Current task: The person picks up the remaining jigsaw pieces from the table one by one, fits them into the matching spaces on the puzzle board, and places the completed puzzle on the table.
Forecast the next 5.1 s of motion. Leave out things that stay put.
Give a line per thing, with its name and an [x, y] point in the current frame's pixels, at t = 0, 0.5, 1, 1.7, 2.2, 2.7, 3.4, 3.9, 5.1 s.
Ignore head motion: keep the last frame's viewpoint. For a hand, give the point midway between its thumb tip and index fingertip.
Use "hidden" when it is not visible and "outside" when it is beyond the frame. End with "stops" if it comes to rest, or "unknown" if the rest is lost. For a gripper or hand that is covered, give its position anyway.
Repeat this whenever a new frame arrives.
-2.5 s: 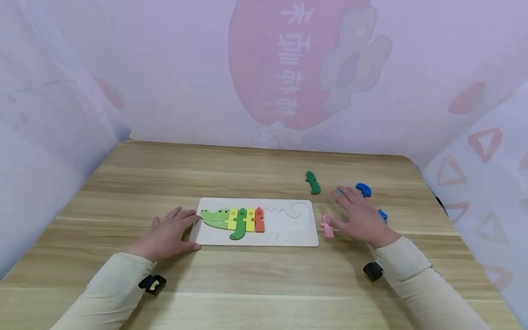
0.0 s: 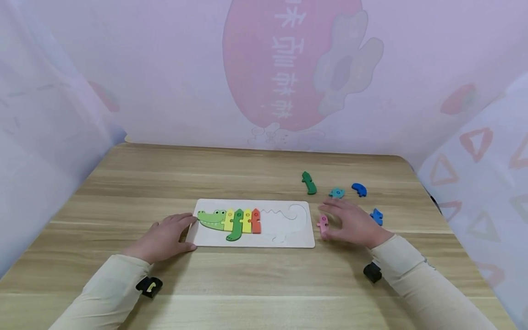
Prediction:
right hand: [309, 218] [309, 222] [309, 225] [310, 228] [310, 229] [310, 229] [310, 230] [310, 230] [310, 224]

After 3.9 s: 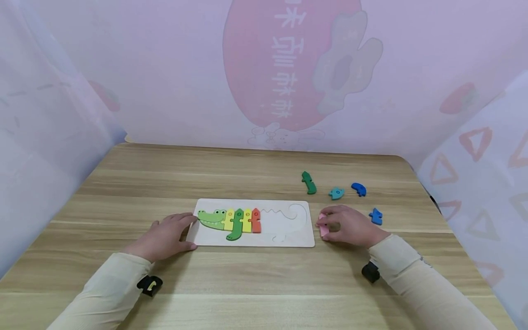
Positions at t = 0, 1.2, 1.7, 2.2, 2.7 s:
light pink puzzle piece: [323, 226] [324, 221] [324, 219] [323, 216] [321, 215]
right hand: [310, 229] [310, 224] [310, 222] [309, 219] [308, 217]

